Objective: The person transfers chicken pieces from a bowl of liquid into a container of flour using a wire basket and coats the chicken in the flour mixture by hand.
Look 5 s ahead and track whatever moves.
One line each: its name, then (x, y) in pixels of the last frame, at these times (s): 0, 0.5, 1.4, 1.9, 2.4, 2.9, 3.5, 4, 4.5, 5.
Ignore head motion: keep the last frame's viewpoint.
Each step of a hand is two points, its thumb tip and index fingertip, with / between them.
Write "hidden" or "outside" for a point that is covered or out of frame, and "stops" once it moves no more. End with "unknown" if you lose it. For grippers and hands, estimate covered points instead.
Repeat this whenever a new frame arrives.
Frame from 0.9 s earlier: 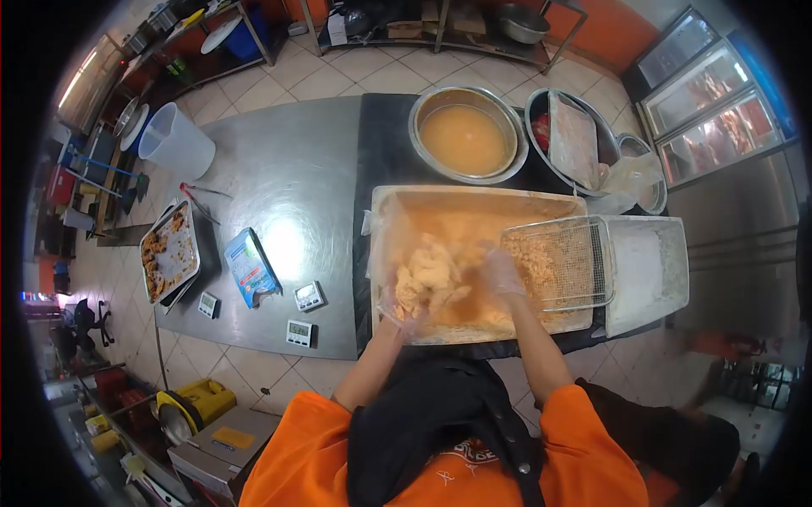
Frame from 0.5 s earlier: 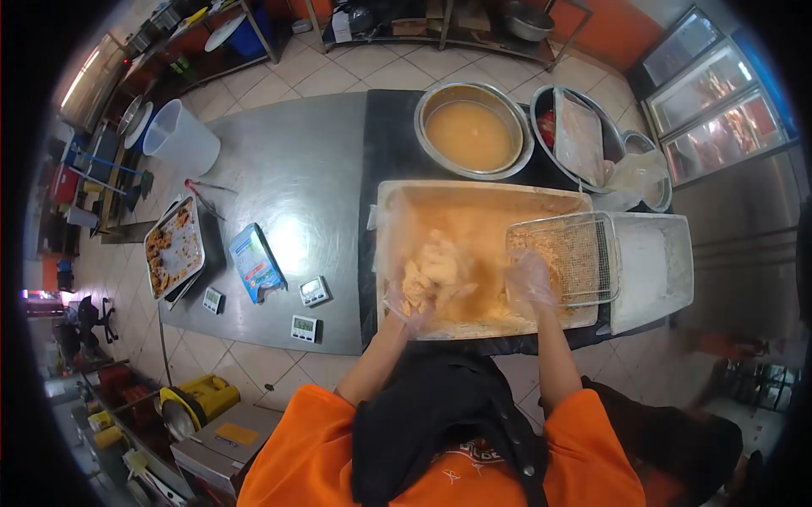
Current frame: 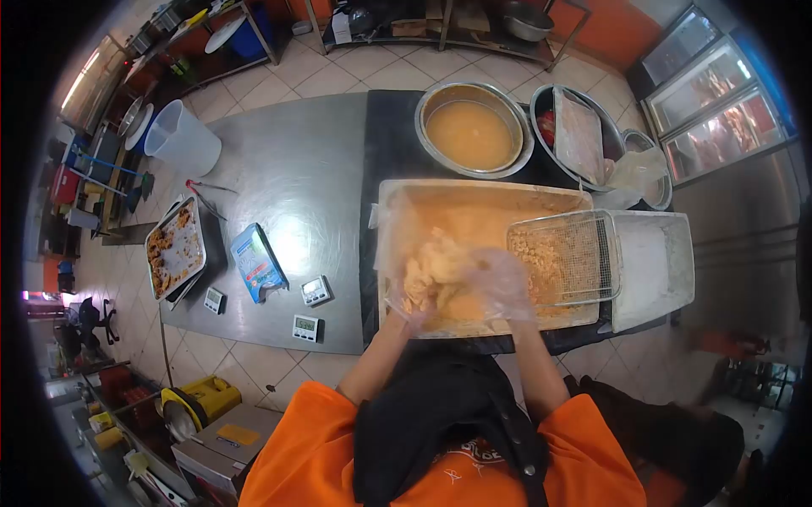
rectangular wire basket: (565, 259) (565, 259) (575, 243) stops
right hand: (470, 267)/(475, 258) (471, 288)/(473, 282) (479, 294)/(480, 290) (516, 255)/(516, 255) (480, 258)/(475, 247) (470, 277)/(472, 266) (472, 288)/(467, 276) (448, 243)/(452, 227) (445, 277)/(439, 271) (490, 270)/(487, 260)

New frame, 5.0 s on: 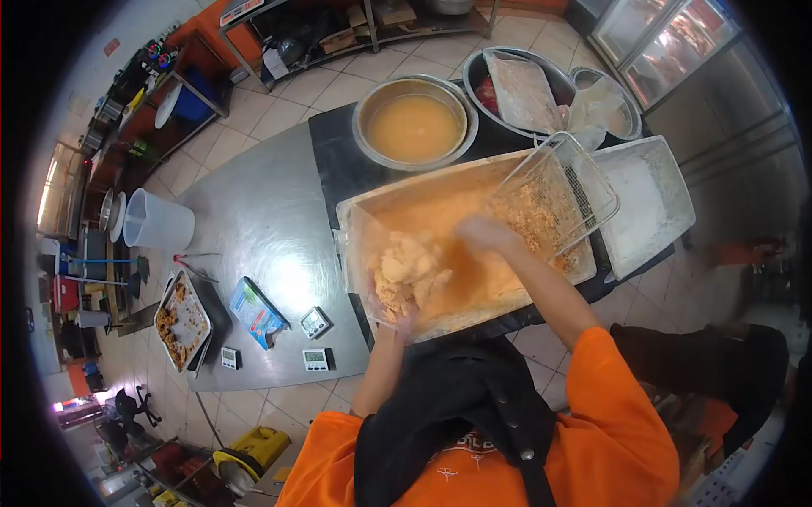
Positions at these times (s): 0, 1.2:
right hand: (472, 255)/(467, 246) (491, 260)/(493, 253)

